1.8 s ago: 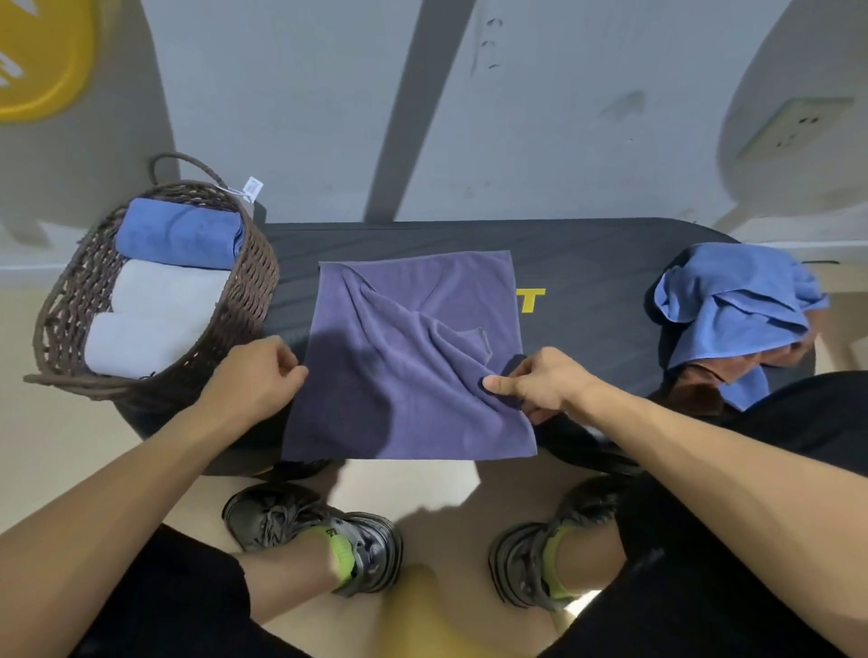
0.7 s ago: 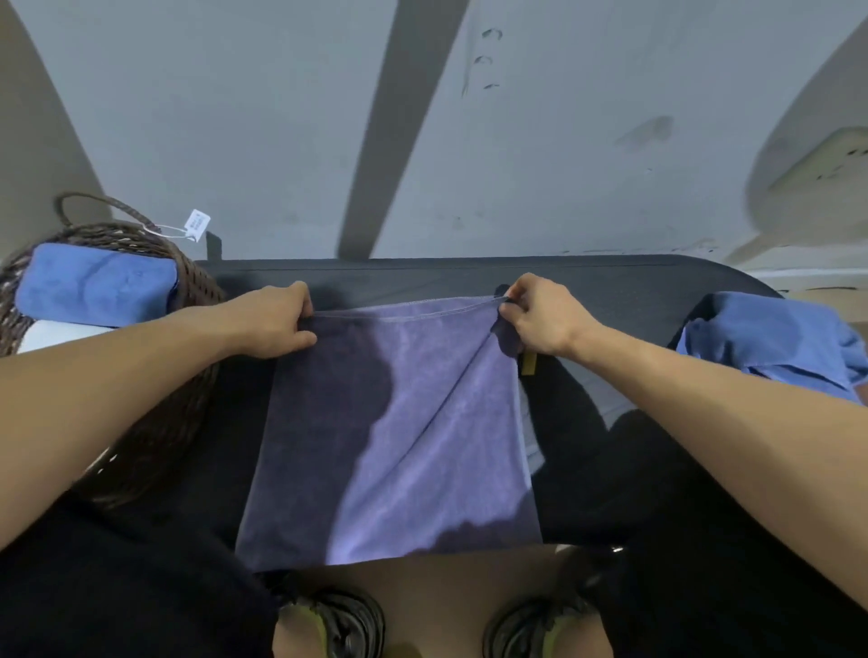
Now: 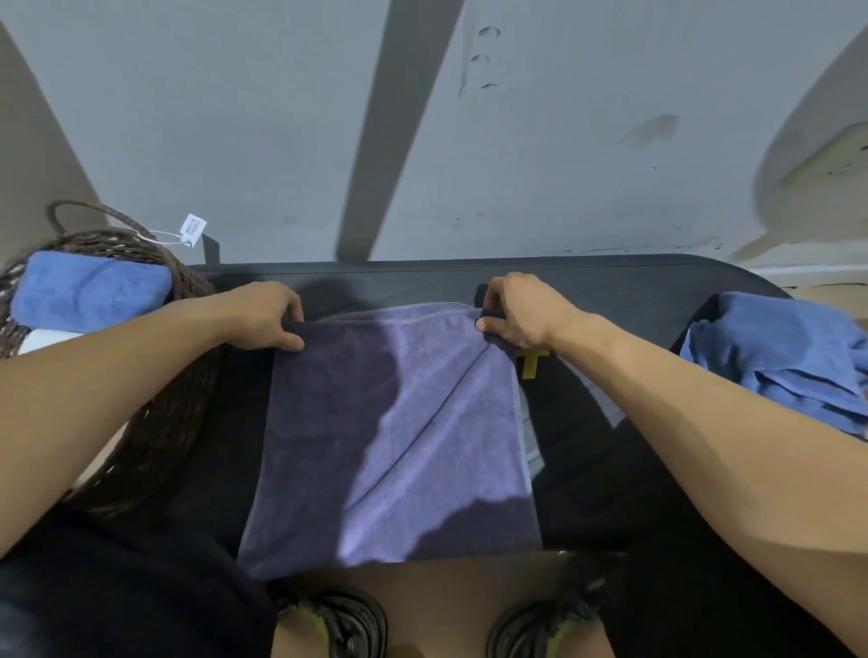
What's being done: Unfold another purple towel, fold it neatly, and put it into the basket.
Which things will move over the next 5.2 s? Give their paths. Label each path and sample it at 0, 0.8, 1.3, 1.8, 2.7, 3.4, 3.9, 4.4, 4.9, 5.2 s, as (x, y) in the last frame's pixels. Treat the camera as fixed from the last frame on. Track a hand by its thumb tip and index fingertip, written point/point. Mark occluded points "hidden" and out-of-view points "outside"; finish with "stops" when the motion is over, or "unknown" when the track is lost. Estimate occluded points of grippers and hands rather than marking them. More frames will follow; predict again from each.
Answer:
purple towel: (393, 434) (392, 404) (399, 394) (402, 389) (411, 417) (421, 434) (416, 425) (423, 422) (435, 451) (433, 434)
left hand: (303, 346)/(299, 329) (272, 297)/(273, 307) (278, 292)/(287, 302) (308, 357)/(292, 359) (286, 506)/(265, 525) (444, 561)/(438, 512) (443, 521)/(432, 499) (314, 516)/(319, 527) (299, 455)/(310, 465) (320, 461)/(313, 473)
right hand: (478, 323)/(491, 311) (501, 267)/(505, 289) (507, 260)/(510, 284) (487, 372)/(510, 368) (538, 510)/(571, 529) (488, 589)/(475, 521) (478, 491)/(484, 503) (510, 536)/(514, 498) (550, 471)/(573, 484) (550, 467)/(568, 464)

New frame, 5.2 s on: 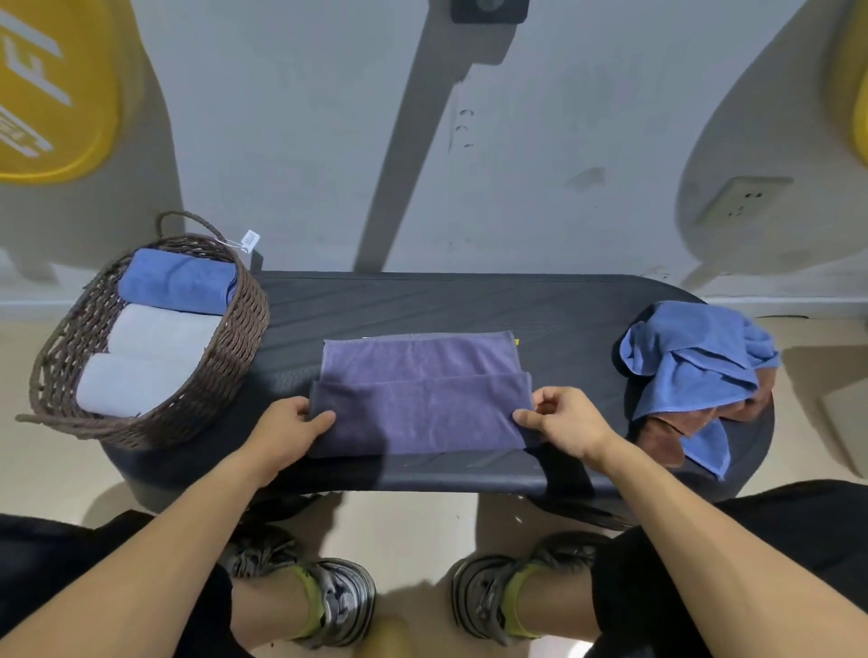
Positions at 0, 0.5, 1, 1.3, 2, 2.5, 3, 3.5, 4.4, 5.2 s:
purple towel: (422, 395) (422, 429) (419, 415) (420, 420) (417, 413) (420, 414) (419, 422) (418, 422) (413, 420) (383, 415)
left hand: (332, 415)/(326, 424) (322, 418)/(329, 424) (322, 396)/(321, 411) (319, 398)/(321, 407) (305, 385)/(303, 394) (330, 406)/(303, 403) (307, 456)/(290, 480) (433, 437)/(435, 426) (454, 401)/(461, 393) (373, 408)/(375, 396)
right hand: (512, 421)/(528, 422) (518, 399)/(533, 419) (513, 405)/(527, 424) (514, 410)/(529, 426) (526, 385)/(530, 397) (504, 422)/(536, 439) (531, 461)/(551, 463) (501, 428)/(540, 434) (492, 404)/(505, 411) (420, 440)/(418, 426)

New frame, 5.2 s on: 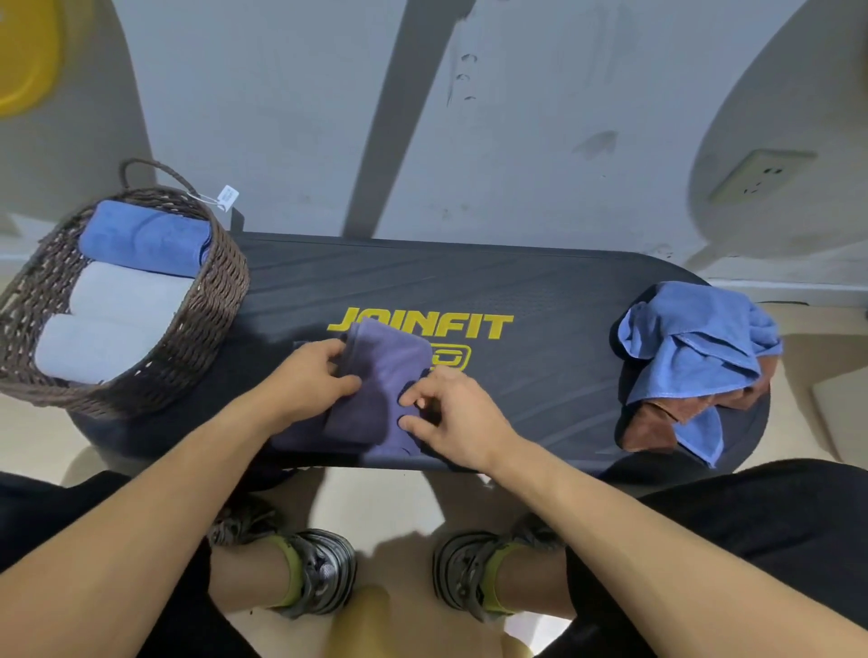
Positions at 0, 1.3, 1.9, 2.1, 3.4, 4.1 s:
purple towel: (366, 391) (442, 407) (432, 409) (435, 410) (444, 416) (477, 382)
left hand: (356, 383)/(358, 371) (409, 395)/(398, 391) (394, 394)/(381, 393) (408, 387)/(399, 379) (400, 433)/(375, 422) (404, 379)/(400, 364)
right hand: (405, 418)/(403, 404) (461, 470)/(472, 451) (467, 431)/(467, 386) (463, 436)/(466, 386) (476, 381)/(502, 381) (520, 383)/(527, 375)

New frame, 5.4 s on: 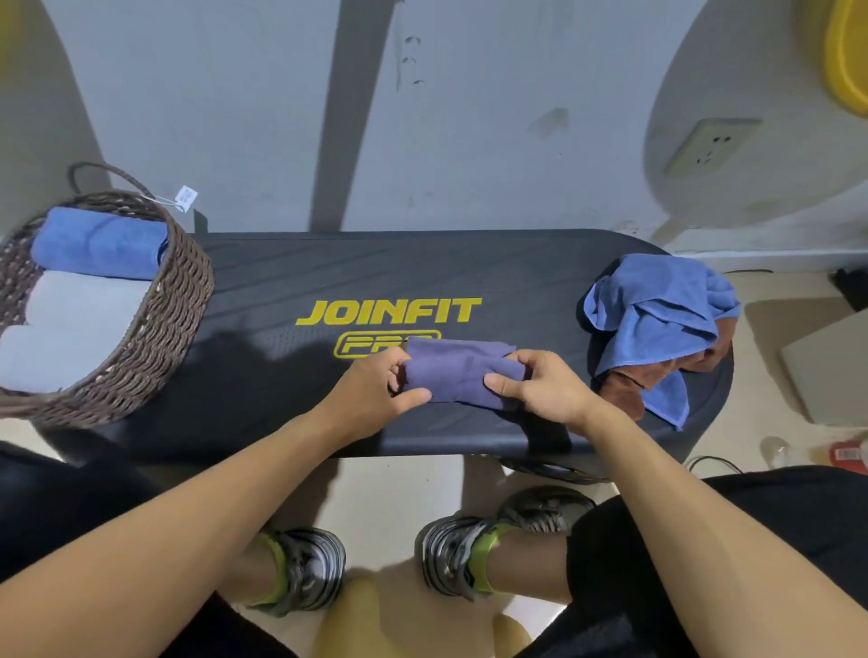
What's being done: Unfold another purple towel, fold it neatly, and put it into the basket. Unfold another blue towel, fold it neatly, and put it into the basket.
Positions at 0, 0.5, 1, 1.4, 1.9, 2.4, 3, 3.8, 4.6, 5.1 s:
purple towel: (458, 373) (447, 378) (445, 384) (446, 380) (455, 365) (424, 381) (148, 264) (103, 296) (87, 296) (87, 296)
blue towel: (660, 313) (660, 313) (660, 313) (660, 313) (660, 313) (660, 313) (660, 313) (660, 313) (660, 313) (639, 306)
brown towel: (640, 380) (640, 380) (640, 380) (640, 380) (640, 380) (640, 380) hidden hidden hidden (624, 393)
left hand: (428, 396)/(407, 385) (406, 358)/(389, 376) (402, 352)/(386, 386) (418, 357)/(397, 383) (436, 338)/(410, 330) (417, 328)/(420, 320) (57, 216)/(57, 227) (32, 269)/(15, 272) (425, 323)/(405, 335) (660, 332)/(635, 296)
right hand: (484, 379)/(496, 383) (487, 361)/(503, 382) (491, 350)/(501, 369) (496, 350)/(523, 367) (504, 367)/(522, 362) (418, 410)/(417, 387) (152, 245)/(167, 252) (97, 315)/(93, 276) (585, 301)/(583, 304) (655, 331)/(676, 324)

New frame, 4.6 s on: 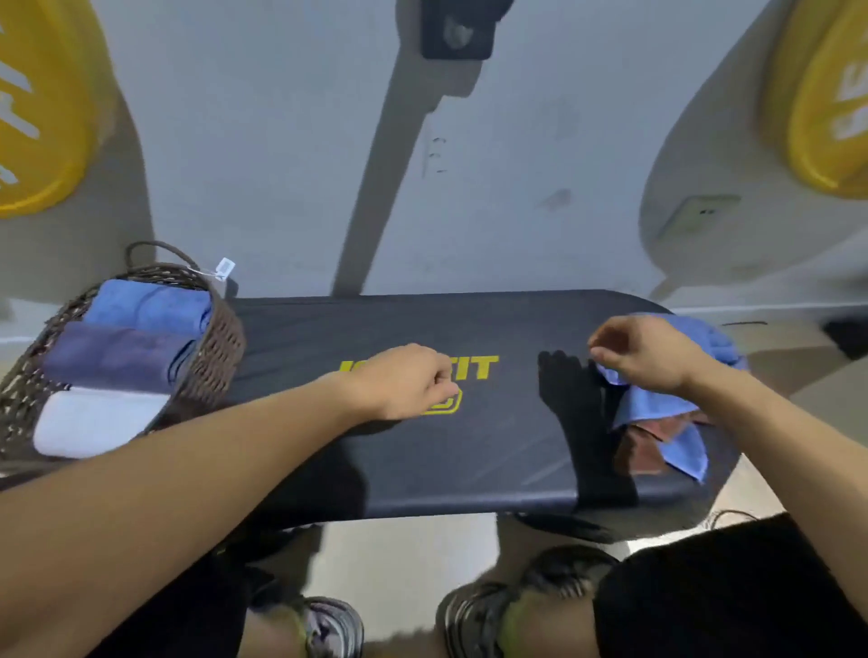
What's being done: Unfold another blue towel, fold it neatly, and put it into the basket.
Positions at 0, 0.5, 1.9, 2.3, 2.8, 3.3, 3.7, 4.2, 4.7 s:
blue towel: (674, 380) (647, 360) (422, 398) (448, 417) (448, 400) (416, 410) (389, 374) (404, 401) (378, 400)
brown towel: hidden (644, 446) (489, 386) (550, 338) (563, 360) (588, 366) stops
left hand: (452, 382)/(434, 394) (672, 386)/(644, 353) (429, 353)/(422, 329) (446, 427)/(446, 400) (434, 354)/(430, 350) (429, 364)/(407, 352) (314, 357)/(316, 351) (329, 446)/(330, 398) (440, 425)/(426, 398)
right hand: (599, 358)/(599, 362) (665, 385)/(684, 377) (465, 348)/(470, 343) (584, 297)/(573, 288) (590, 352)/(573, 344) (426, 393)/(436, 375) (481, 291)/(488, 303) (493, 353)/(499, 321) (470, 349)/(482, 358)

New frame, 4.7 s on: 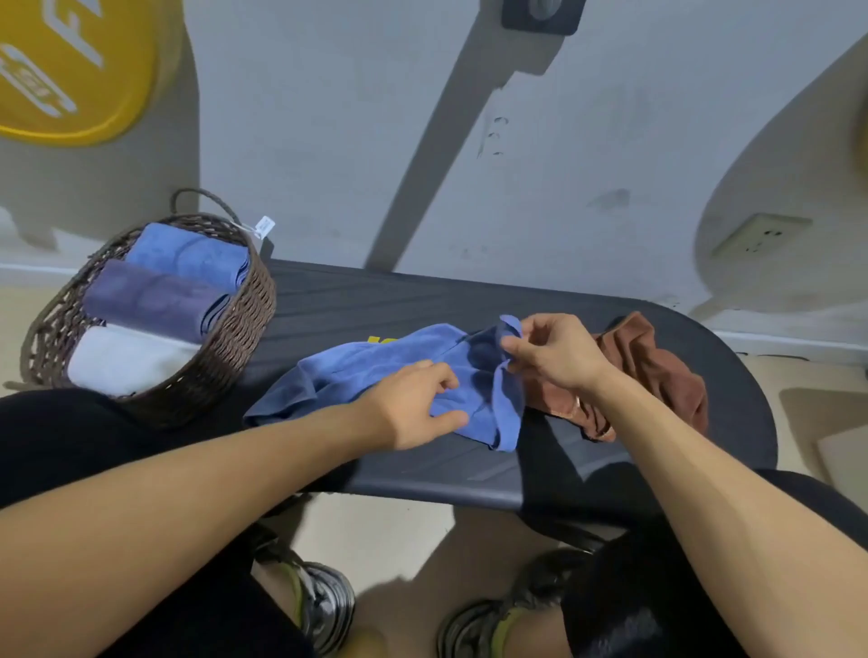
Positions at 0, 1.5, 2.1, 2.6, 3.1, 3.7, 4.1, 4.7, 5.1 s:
blue towel: (400, 380) (385, 385) (378, 408) (443, 410) (448, 378) (439, 391) (441, 374) (441, 369) (427, 361)
left hand: (465, 415)/(453, 385) (367, 349)/(348, 349) (376, 375)/(361, 382) (390, 372)/(368, 363) (380, 334)/(365, 342) (379, 366)/(370, 365) (357, 285)/(364, 296) (424, 427)/(388, 421) (373, 351)/(364, 357)
right hand: (505, 342)/(515, 354) (473, 367)/(489, 353) (448, 403)/(451, 390) (553, 372)/(533, 356) (524, 326)/(531, 281) (514, 367)/(513, 350) (534, 327)/(531, 322) (519, 409)/(544, 403) (495, 393)/(509, 408)

